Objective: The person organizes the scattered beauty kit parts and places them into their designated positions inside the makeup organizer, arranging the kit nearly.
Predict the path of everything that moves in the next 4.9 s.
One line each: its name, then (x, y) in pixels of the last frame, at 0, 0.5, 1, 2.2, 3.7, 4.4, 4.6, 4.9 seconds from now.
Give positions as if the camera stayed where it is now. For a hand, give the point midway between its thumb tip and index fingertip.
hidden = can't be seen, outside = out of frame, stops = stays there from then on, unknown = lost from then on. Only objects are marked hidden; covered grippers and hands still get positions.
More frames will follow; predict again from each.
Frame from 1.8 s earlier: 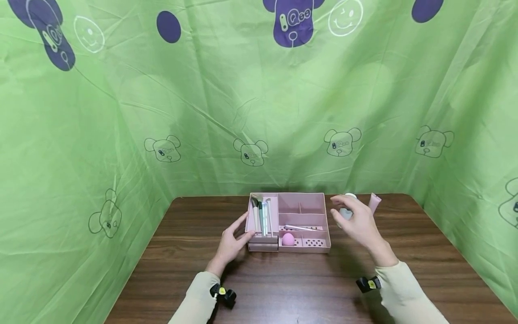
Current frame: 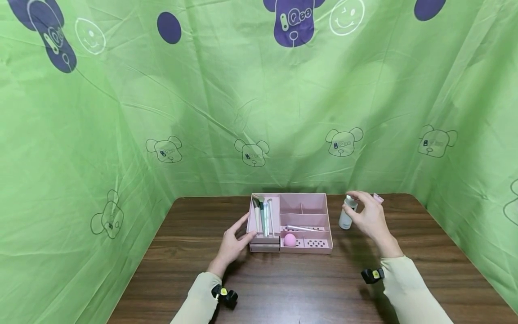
pink cosmetic tube with black cap: (378, 199) (378, 199) (378, 199) (378, 199) (365, 210) (356, 212) (355, 212) (350, 210)
right hand: (347, 201) (353, 198) (363, 194) (379, 194) (377, 205) (372, 205) (369, 204) (364, 204)

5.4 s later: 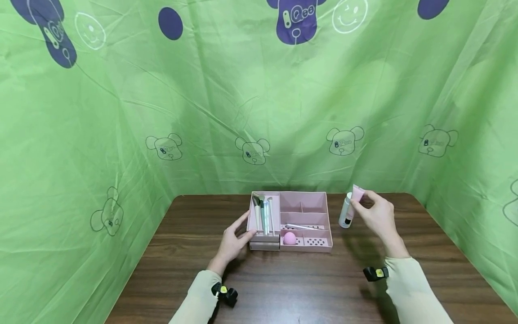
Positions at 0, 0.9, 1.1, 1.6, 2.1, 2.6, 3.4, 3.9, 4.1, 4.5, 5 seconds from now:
pink cosmetic tube with black cap: (353, 203) (329, 195) (325, 194) (317, 192) (309, 191) (305, 193) (301, 195) (299, 196) stops
right hand: (356, 200) (331, 190) (326, 189) (317, 187) (309, 185) (306, 188) (300, 191) (299, 192) (299, 193) (300, 194) (299, 197)

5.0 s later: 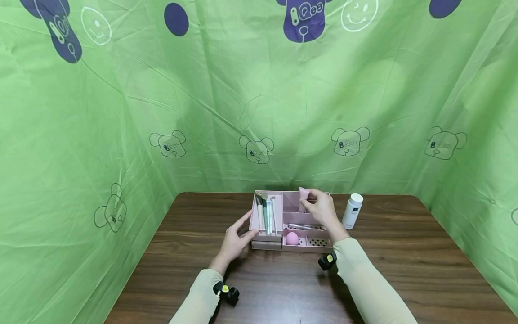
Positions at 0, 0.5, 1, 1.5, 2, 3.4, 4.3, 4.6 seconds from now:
right hand: (302, 198) (301, 204) (302, 205) (301, 204) (306, 201) (331, 194) (344, 190) (348, 189)

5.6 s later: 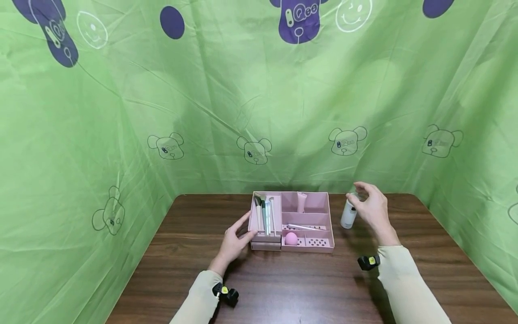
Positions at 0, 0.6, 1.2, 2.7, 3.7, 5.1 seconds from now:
white bottle: (349, 212) (350, 210) (350, 210) (345, 202) (335, 197) (322, 194)
right hand: (352, 189) (353, 196) (353, 202) (350, 192) (338, 187) (326, 186)

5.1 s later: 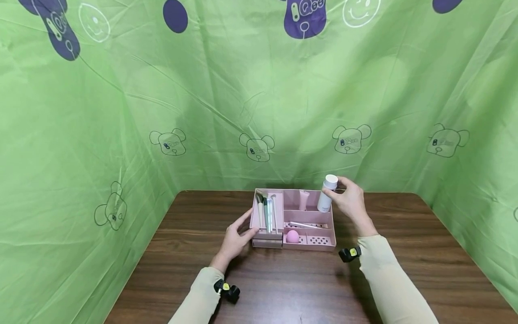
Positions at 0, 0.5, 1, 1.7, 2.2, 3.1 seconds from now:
right hand: (329, 185) (327, 186) (326, 190) (324, 194) stops

